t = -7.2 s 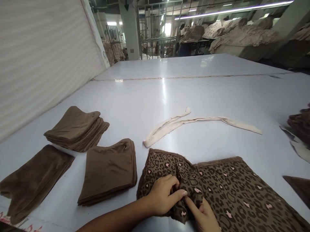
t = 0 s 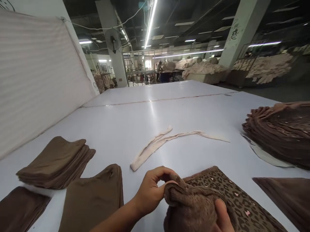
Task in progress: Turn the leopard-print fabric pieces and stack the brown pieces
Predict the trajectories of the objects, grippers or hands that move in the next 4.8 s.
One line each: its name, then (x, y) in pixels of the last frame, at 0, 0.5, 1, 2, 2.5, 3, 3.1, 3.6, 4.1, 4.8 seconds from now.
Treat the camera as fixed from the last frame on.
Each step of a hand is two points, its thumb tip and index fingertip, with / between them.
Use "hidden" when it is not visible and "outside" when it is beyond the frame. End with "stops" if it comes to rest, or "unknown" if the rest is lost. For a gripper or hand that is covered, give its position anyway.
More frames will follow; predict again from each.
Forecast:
small bunch of leopard-print fabric pieces with brown backing: (196, 209) (190, 208) (176, 184) (176, 188) (164, 184) (183, 223) (192, 217) (182, 213) (173, 198) (168, 198)
left hand: (179, 181)/(180, 179) (175, 179)/(180, 178) (169, 174)/(175, 170) (168, 180)/(172, 185) (172, 198)/(179, 204) (179, 198)/(167, 211) (182, 209)/(168, 221) (180, 188)/(177, 190) (164, 169)/(166, 170) (159, 163)/(159, 169)

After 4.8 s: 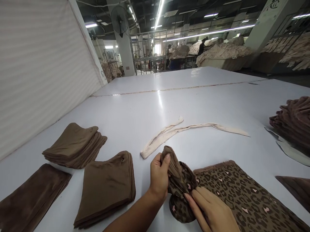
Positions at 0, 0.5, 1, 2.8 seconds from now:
small bunch of leopard-print fabric pieces with brown backing: (182, 187) (198, 200) (216, 190) (205, 195)
left hand: (173, 153)/(172, 159) (190, 175)/(182, 183) (196, 189)/(189, 186) (177, 166)/(169, 178)
right hand: (189, 195)/(194, 205) (202, 177)/(198, 177) (222, 170)/(218, 173) unknown

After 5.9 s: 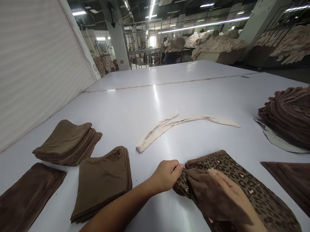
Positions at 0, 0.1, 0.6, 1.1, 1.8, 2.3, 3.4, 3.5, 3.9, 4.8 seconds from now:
small bunch of leopard-print fabric pieces with brown backing: (203, 193) (203, 192) (191, 190) (187, 184) (192, 187) (211, 197) (183, 191) (184, 193) (169, 199) (176, 202)
left hand: (182, 167)/(174, 176) (182, 163)/(173, 171) (184, 165)/(179, 175) (177, 165)/(166, 173) (190, 179)/(182, 176) (184, 179)/(174, 185) (178, 163)/(178, 175) (178, 163)/(176, 175) (172, 158)/(168, 171) (181, 179)/(171, 181)
right hand: (217, 176)/(212, 176) (220, 172)/(215, 166) (196, 181)/(197, 191) (196, 181)/(197, 167) (196, 169)/(187, 171) (227, 183)/(217, 181) unknown

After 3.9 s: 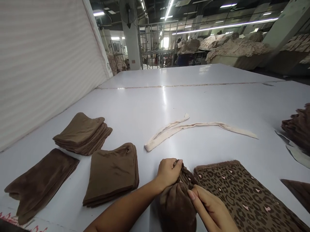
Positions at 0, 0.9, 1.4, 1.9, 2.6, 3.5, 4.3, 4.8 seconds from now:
small bunch of leopard-print fabric pieces with brown backing: (178, 200) (186, 203) (186, 199) (188, 187) (185, 189) (189, 187) (187, 193) (185, 198)
left hand: (183, 160)/(178, 172) (192, 182)/(182, 182) (186, 166)/(181, 175) (185, 190)/(180, 192) (176, 198)/(183, 201) (192, 190)/(185, 188) (182, 169)/(175, 181) (185, 176)/(178, 184)
right hand: (190, 193)/(199, 211) (193, 191)/(192, 200) unknown

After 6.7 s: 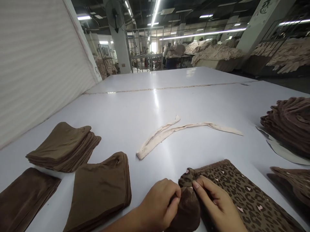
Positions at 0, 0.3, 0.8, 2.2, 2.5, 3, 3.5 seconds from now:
small bunch of leopard-print fabric pieces with brown backing: (187, 200) (190, 199) (181, 194) (184, 201) (187, 211) (182, 196) (181, 197)
left hand: (180, 201)/(180, 200) (189, 200)/(186, 206) (175, 185)/(168, 196) (177, 196)/(179, 208) (183, 207)/(173, 217) (176, 180)/(170, 182) (165, 161)/(165, 176)
right hand: (194, 183)/(201, 199) (193, 190)/(199, 205) (198, 185)/(199, 184) (192, 189)/(190, 195) (191, 188)/(190, 193) (187, 195)/(183, 186) (196, 196)/(195, 178)

